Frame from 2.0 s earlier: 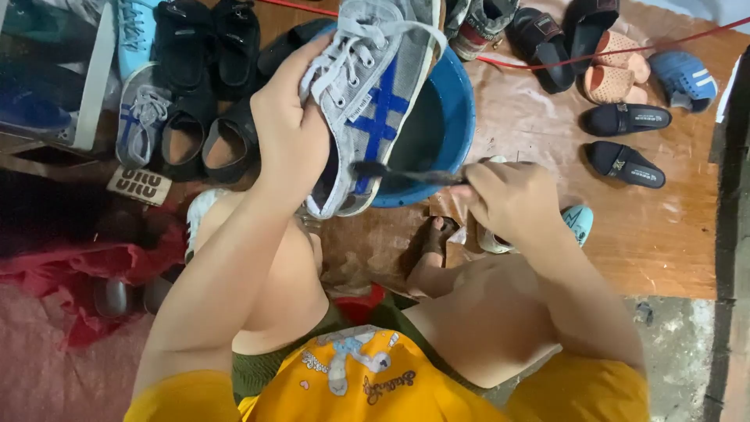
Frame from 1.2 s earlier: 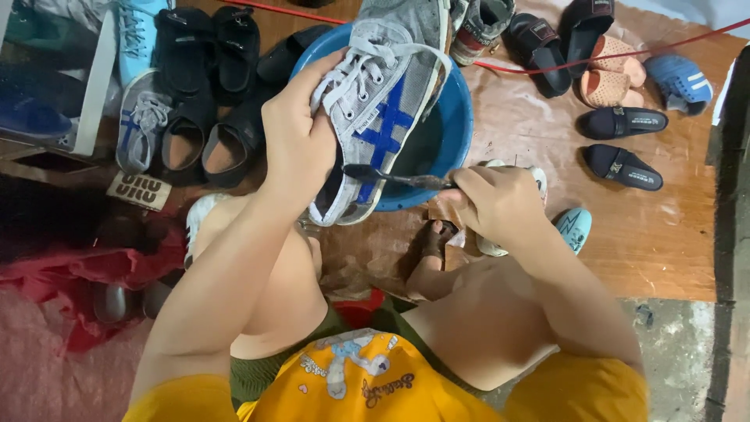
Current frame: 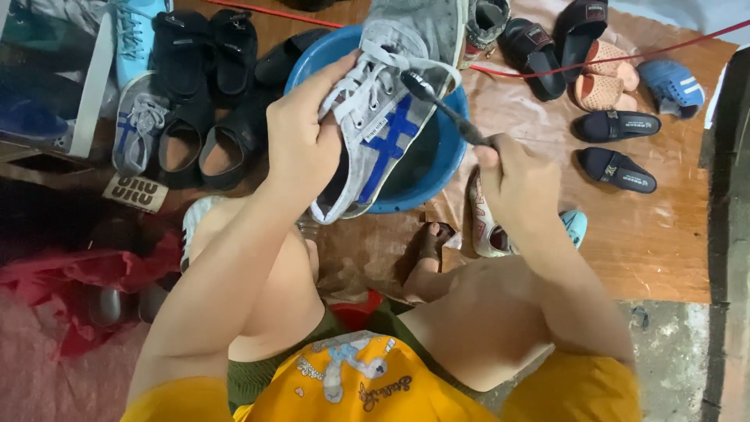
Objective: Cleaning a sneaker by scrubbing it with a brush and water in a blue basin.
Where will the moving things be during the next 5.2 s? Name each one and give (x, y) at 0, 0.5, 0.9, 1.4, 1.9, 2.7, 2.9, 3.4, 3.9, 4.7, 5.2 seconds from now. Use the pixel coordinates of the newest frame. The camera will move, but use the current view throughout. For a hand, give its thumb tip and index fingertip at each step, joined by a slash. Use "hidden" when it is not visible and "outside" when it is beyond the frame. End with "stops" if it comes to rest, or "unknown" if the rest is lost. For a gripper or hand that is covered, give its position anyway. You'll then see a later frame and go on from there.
gray sneaker with blue stripes: (387, 103) (383, 98) (385, 85) (380, 77) (393, 86) (416, 116) (386, 89) (397, 116) (339, 93) (355, 98) (355, 103)
black toothbrush: (452, 115) (429, 133) (465, 120) (457, 107) (459, 102) (451, 117) (453, 122) (452, 108) (407, 150) (403, 121) (386, 151)
left hand: (329, 99)/(352, 57) (323, 98)/(346, 55) (339, 91)/(349, 57) (313, 86)/(337, 44) (320, 95)/(354, 61) (396, 144)/(391, 106) (341, 104)/(350, 75) (350, 115)/(361, 84) (295, 72)/(305, 47) (298, 100)/(313, 59) (293, 106)/(312, 64)
right hand: (485, 152)/(497, 163) (462, 172)/(477, 170) (497, 163)/(491, 168) (482, 152)/(491, 170) (482, 146)/(495, 170) (482, 155)/(503, 180) (485, 161)/(500, 178) (479, 152)/(495, 170) (439, 175)/(460, 187) (430, 154)/(452, 171) (422, 164)/(438, 176)

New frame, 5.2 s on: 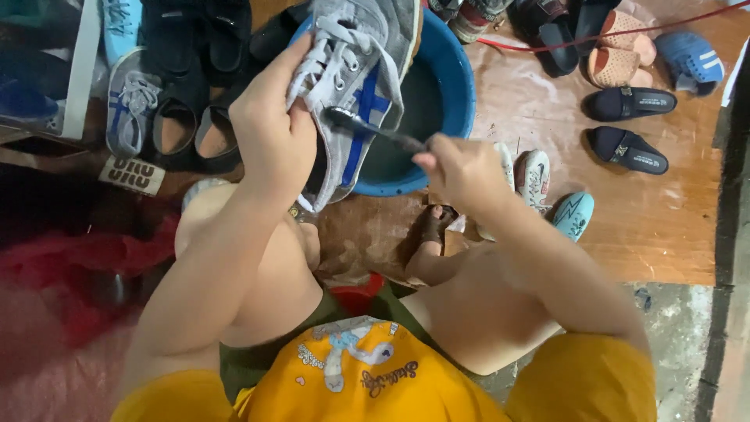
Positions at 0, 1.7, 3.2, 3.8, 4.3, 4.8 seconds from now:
gray sneaker with blue stripes: (353, 83) (145, 65) (316, 67) (351, 94) (328, 88) (318, 88)
black toothbrush: (387, 134) (413, 90) (383, 104) (414, 106) (398, 132) (389, 152)
left hand: (286, 87)/(305, 40) (88, 86)/(105, 94) (258, 38)/(280, 19) (288, 79)/(311, 35) (260, 80)/(286, 35) (250, 68)/(273, 29)
right hand: (425, 148)/(441, 160) (425, 107)/(421, 94) (426, 128)/(437, 138) (454, 145)/(472, 150) (439, 160)/(458, 161) (430, 173)/(449, 179)

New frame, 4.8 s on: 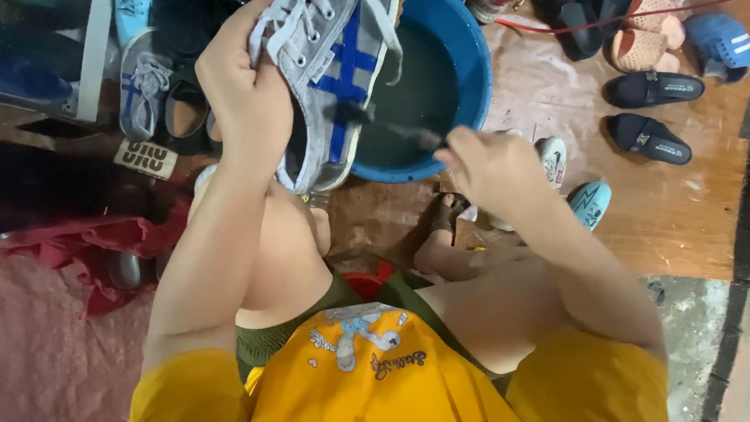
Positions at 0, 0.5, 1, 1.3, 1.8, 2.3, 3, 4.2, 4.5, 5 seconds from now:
gray sneaker with blue stripes: (329, 59) (331, 57) (355, 75) (373, 84) (371, 81) (370, 79) (336, 60) (374, 55) (372, 55) (376, 50)
black toothbrush: (401, 130) (385, 162) (435, 105) (469, 73) (473, 81) (463, 70) (384, 136) (425, 62) (421, 60) (440, 60)
left hand: (260, 36)/outside (263, 36)/outside (296, 64)/(319, 15) (321, 65)/(334, 30) (317, 70)/(326, 34) (310, 97)/(339, 54) (265, 55)/outside (312, 71)/(339, 10) (308, 59)/(331, 8) (315, 53)/(331, 6)
right hand: (442, 153)/(462, 159) (427, 166)/(455, 177) (472, 137)/(494, 139) (505, 116)/(521, 118) (513, 119)/(527, 126) (481, 113)/(492, 120) (421, 158)/(435, 168) (461, 100)/(469, 108) (457, 97)/(462, 107) (474, 98)/(485, 96)

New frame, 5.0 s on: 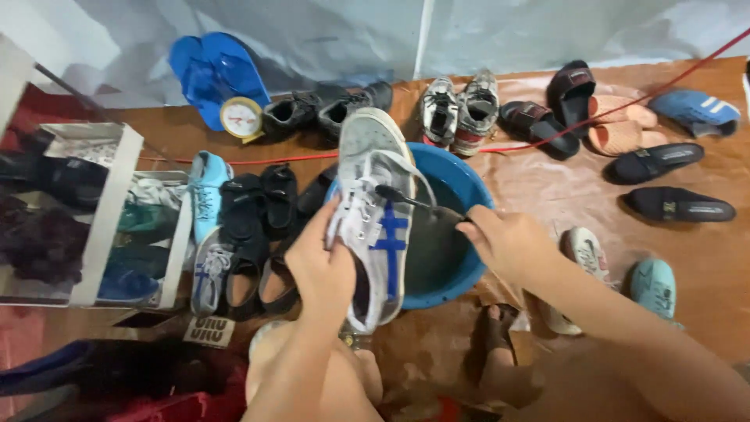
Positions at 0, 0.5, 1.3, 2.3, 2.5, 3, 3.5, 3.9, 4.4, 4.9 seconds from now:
gray sneaker with blue stripes: (375, 217) (372, 211) (362, 212) (357, 215) (362, 215) (359, 214) (361, 209) (359, 208) (370, 206) (378, 204)
black toothbrush: (429, 207) (433, 221) (416, 255) (429, 266) (421, 237) (419, 254) (427, 294) (427, 269) (424, 261) (425, 247)
left hand: (331, 231)/(337, 199) (330, 235)/(335, 196) (321, 215)/(325, 191) (317, 227)/(319, 194) (318, 233)/(325, 192) (314, 229)/(317, 192) (329, 218)/(322, 198) (321, 215)/(322, 190) (328, 226)/(329, 191) (330, 229)/(335, 190)
right hand: (465, 228)/(476, 224) (466, 237)/(477, 235) (454, 257)/(452, 261) (465, 269)/(481, 265) (462, 251)/(477, 251) (458, 261)/(477, 260) (463, 287)/(479, 281) (468, 273)/(484, 277) (468, 274)/(488, 272) (466, 266)/(482, 272)

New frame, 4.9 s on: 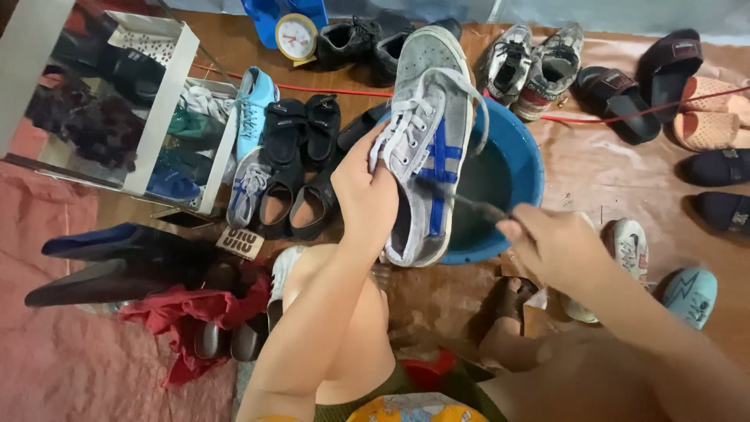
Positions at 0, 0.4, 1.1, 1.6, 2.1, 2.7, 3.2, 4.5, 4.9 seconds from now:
gray sneaker with blue stripes: (430, 145) (438, 144) (430, 145) (427, 143) (429, 144) (426, 143) (429, 139) (455, 144) (458, 139)
black toothbrush: (466, 202) (479, 195) (494, 174) (476, 198) (503, 165) (473, 223) (476, 212) (489, 126) (545, 99)
left hand: (377, 162)/(389, 122) (380, 173)/(395, 128) (374, 183)/(387, 130) (366, 183)/(376, 134) (373, 186)/(383, 132) (364, 191)/(372, 135) (366, 188)/(378, 132) (421, 176)/(420, 136) (456, 179)/(436, 137)
right hand: (505, 228)/(519, 239) (514, 218)/(535, 224) (529, 203)/(545, 209) (515, 223)/(532, 222) (534, 205)/(548, 212) (516, 236)/(538, 231) (512, 236)/(530, 239) (452, 204)/(492, 177) (477, 182)/(500, 160)

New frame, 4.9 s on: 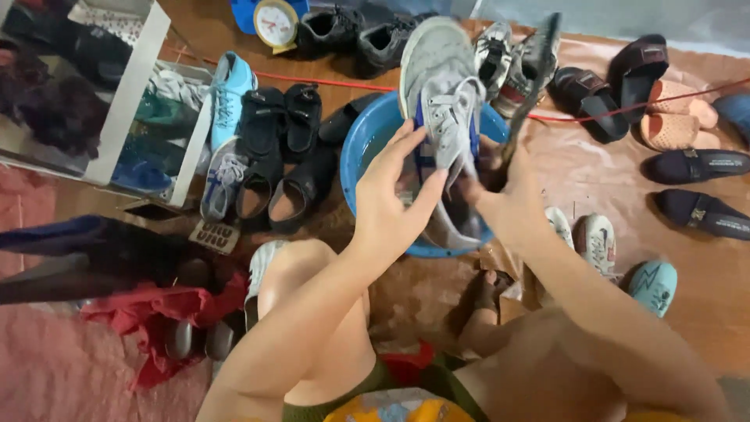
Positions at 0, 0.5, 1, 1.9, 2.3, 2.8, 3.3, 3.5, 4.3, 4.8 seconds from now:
gray sneaker with blue stripes: (445, 131) (426, 162) (392, 164) (377, 166) (361, 164) (401, 182) (400, 180) (411, 189) (417, 186) (413, 196)
black toothbrush: (530, 94) (507, 101) (453, 158) (436, 184) (427, 234) (453, 164) (453, 170) (466, 142) (461, 164) (447, 187)
left hand: (444, 172)/(425, 128) (409, 127)/(410, 137) (384, 137)/(378, 130) (370, 133)/(375, 130) (342, 119)/(347, 130) (387, 141)/(392, 151) (387, 143)/(393, 149) (405, 159)/(405, 156) (403, 165)/(411, 165) (387, 180)/(397, 183)
right hand: (462, 176)/(485, 154) (455, 197)/(486, 178) (485, 178)/(497, 198) (468, 204)/(491, 206) (462, 239)/(492, 233) (485, 186)/(508, 198) (488, 193)/(510, 200) (497, 172)/(517, 185) (493, 190)/(522, 202) (485, 208)/(512, 212)

